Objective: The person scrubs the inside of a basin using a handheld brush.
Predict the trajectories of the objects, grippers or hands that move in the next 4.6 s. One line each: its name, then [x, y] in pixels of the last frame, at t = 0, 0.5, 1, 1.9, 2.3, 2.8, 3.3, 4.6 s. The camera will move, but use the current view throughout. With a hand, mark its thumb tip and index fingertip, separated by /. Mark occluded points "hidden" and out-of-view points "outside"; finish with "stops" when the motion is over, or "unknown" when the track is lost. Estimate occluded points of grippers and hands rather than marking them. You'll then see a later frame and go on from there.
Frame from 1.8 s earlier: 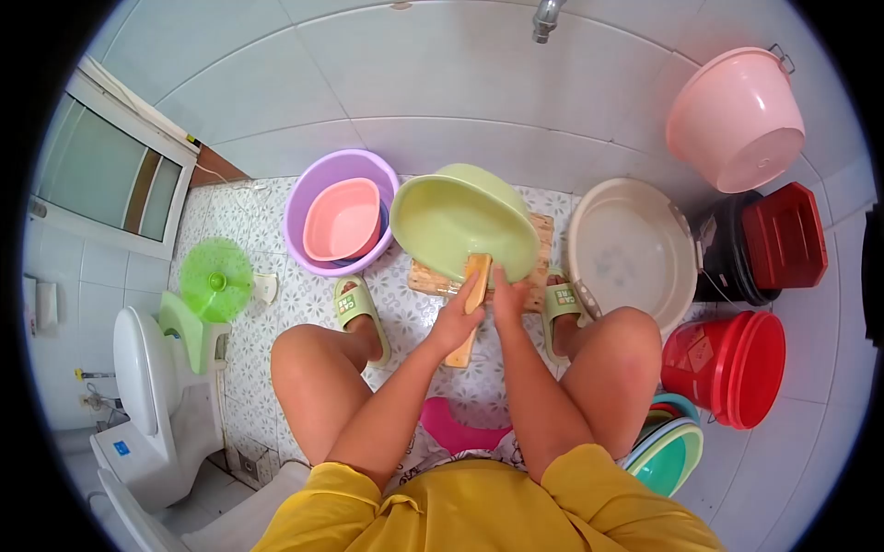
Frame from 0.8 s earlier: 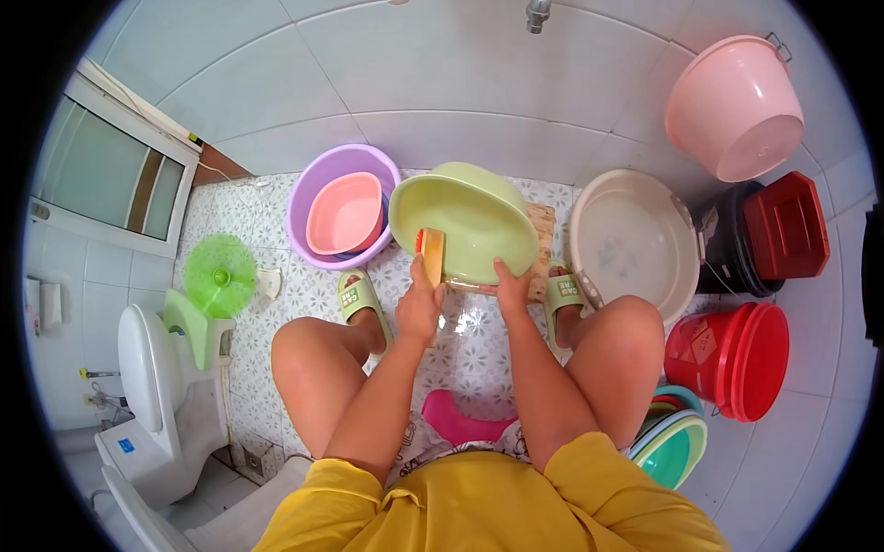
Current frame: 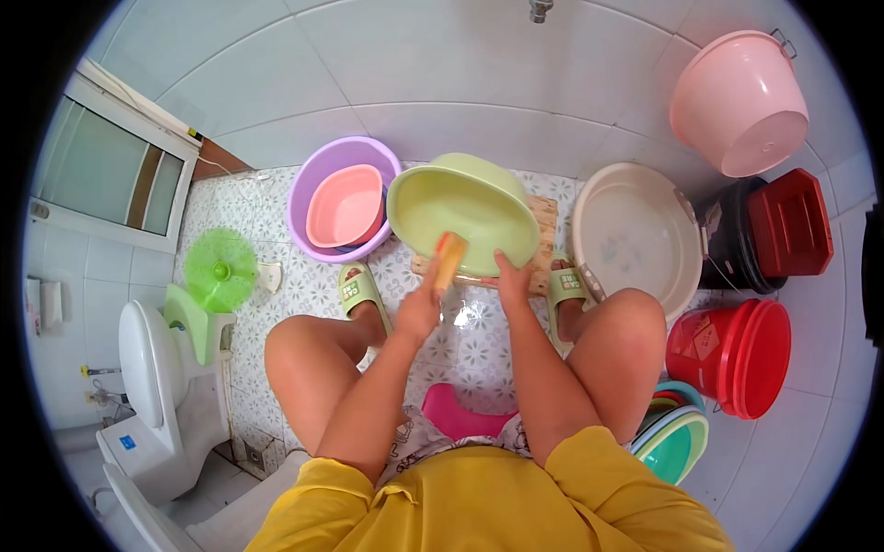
wooden scrub brush: [441, 277] [425, 266] [449, 274] [424, 238] [460, 265] [464, 267] [449, 255] [439, 249]
left hand: [439, 297]/[433, 258] [421, 286]/[413, 245] [444, 296]/[451, 255] [420, 258]/[429, 218] [461, 268]/[456, 233] [471, 267]/[466, 231] [446, 269]/[444, 230] [438, 265]/[444, 229]
right hand: [495, 250]/[505, 244] [499, 247]/[501, 245] [500, 247]/[502, 245] [493, 261]/[502, 247] [489, 263]/[501, 247] [490, 263]/[501, 247] [488, 262]/[497, 251] [535, 245]/[540, 232]

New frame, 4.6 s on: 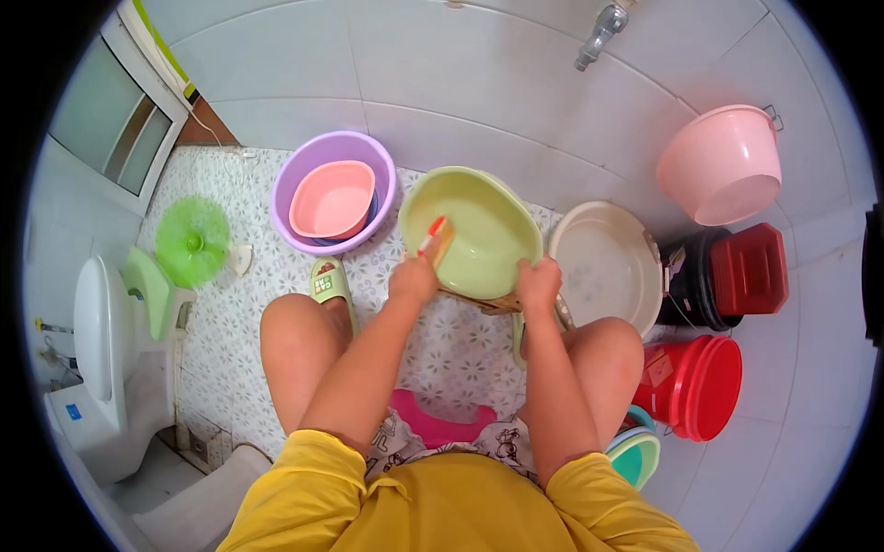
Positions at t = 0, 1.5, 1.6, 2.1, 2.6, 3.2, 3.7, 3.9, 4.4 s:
light green plastic basin: [471, 232] [456, 232] [459, 233] [457, 233] [459, 228] [456, 227] [473, 217] [454, 227] [459, 229]
wooden scrub brush: [430, 254] [449, 277] [460, 289] [429, 267] [446, 287] [434, 282] [447, 300] [440, 295] [447, 303]
left hand: [427, 269]/[437, 235] [444, 287]/[447, 251] [465, 293]/[461, 258] [431, 281]/[428, 245] [448, 304]/[433, 257] [418, 302]/[426, 255] [451, 304]/[430, 314] [441, 298]/[423, 306] [454, 300]/[449, 314]
right hand: [524, 262]/[528, 251] [493, 271]/[495, 270] [486, 271]/[492, 271] [489, 270]/[490, 270] [490, 267]/[483, 276] [489, 268]/[483, 274] [492, 264]/[486, 271] [486, 268]/[479, 278] [483, 272]/[481, 274]

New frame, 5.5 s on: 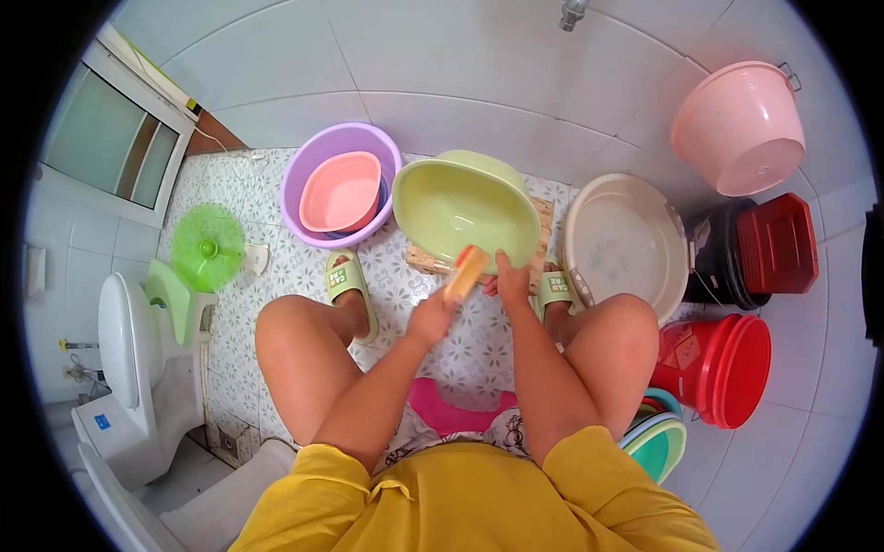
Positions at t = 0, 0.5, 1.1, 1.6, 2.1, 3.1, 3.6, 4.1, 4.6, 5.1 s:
wooden scrub brush: [454, 288] [431, 275] [431, 265] [427, 259] [452, 270] [449, 261] [434, 248] [468, 266] [457, 254] [473, 261]
left hand: [456, 296]/[453, 292] [429, 288]/[415, 281] [430, 280]/[418, 276] [428, 275]/[414, 270] [455, 282]/[444, 283] [445, 266]/[433, 268] [438, 257]/[423, 259] [472, 270]/[468, 274] [460, 261]/[445, 261] [480, 267]/[471, 272]

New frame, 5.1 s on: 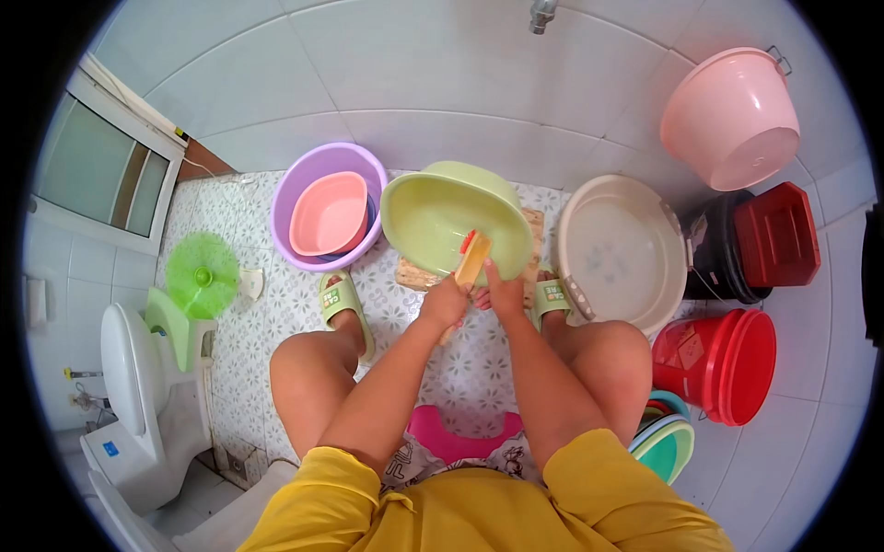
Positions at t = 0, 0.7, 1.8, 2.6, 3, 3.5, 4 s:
wooden scrub brush: [463, 279] [464, 276] [424, 269] [438, 278] [451, 290] [434, 277] [459, 286]
left hand: [469, 285]/[462, 290] [473, 283]/[464, 288] [427, 279]/[411, 279] [441, 288]/[430, 290] [461, 289]/[460, 294] [439, 279]/[438, 278] [460, 289]/[467, 289]

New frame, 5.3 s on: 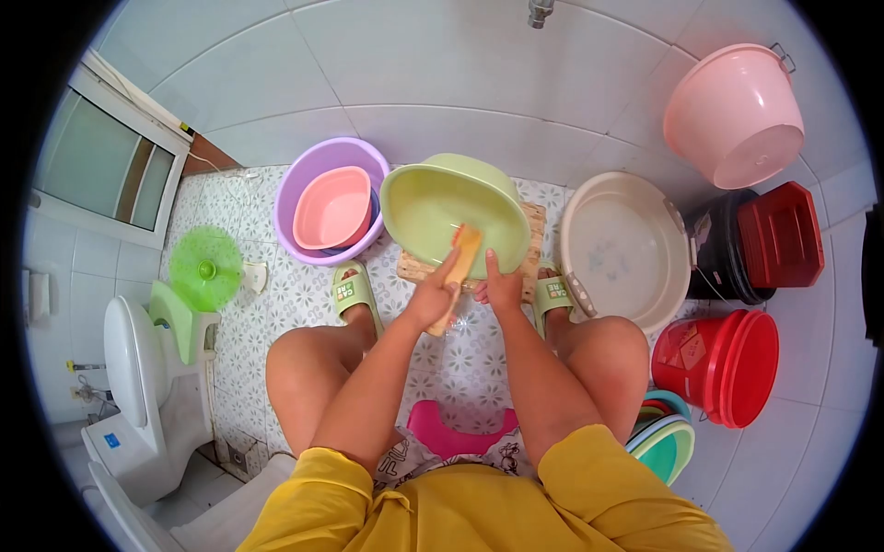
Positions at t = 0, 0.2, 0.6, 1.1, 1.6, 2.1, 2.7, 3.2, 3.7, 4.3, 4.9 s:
wooden scrub brush: [454, 277] [460, 279] [423, 255] [421, 261] [455, 287] [456, 289] [448, 290] [409, 265] [452, 291] [460, 295] [464, 288]
left hand: [454, 286]/[450, 250] [460, 287]/[463, 254] [429, 278]/[428, 238] [418, 289]/[423, 241] [457, 295]/[456, 260] [460, 299]/[460, 265] [447, 309]/[447, 268] [409, 291]/[413, 251] [450, 318]/[451, 274] [460, 319]/[462, 271] [466, 306]/[465, 264]

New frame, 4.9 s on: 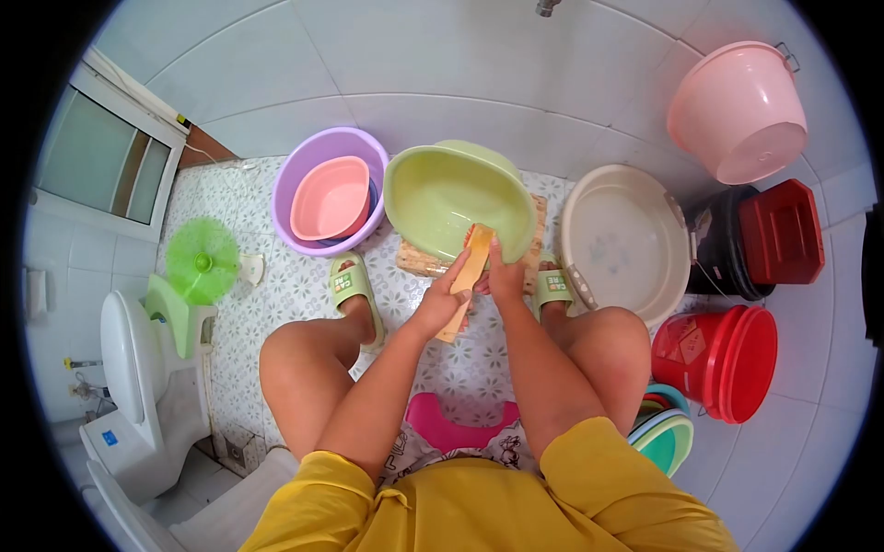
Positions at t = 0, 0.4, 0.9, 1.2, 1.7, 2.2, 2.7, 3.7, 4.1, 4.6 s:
light green plastic basin: [460, 204] [456, 205] stops
wooden scrub brush: [466, 279] [424, 251] [416, 256] [456, 278] [420, 251] [443, 260] [431, 255] [436, 269] [411, 252] [458, 272]
left hand: [468, 297]/[467, 255] [418, 283]/[428, 235] [415, 290]/[422, 241] [455, 298]/[454, 253] [420, 285]/[426, 237] [448, 275]/[444, 234] [433, 285]/[428, 241] [440, 287]/[435, 245] [414, 286]/[417, 236] [466, 285]/[457, 246]
right hand: [495, 238]/[486, 258] [492, 241]/[486, 256] [491, 241]/[486, 257] [490, 241]/[486, 256] [491, 239]/[481, 266] [491, 240]/[487, 256] [493, 244]/[501, 259] [482, 241]/[489, 237] stops

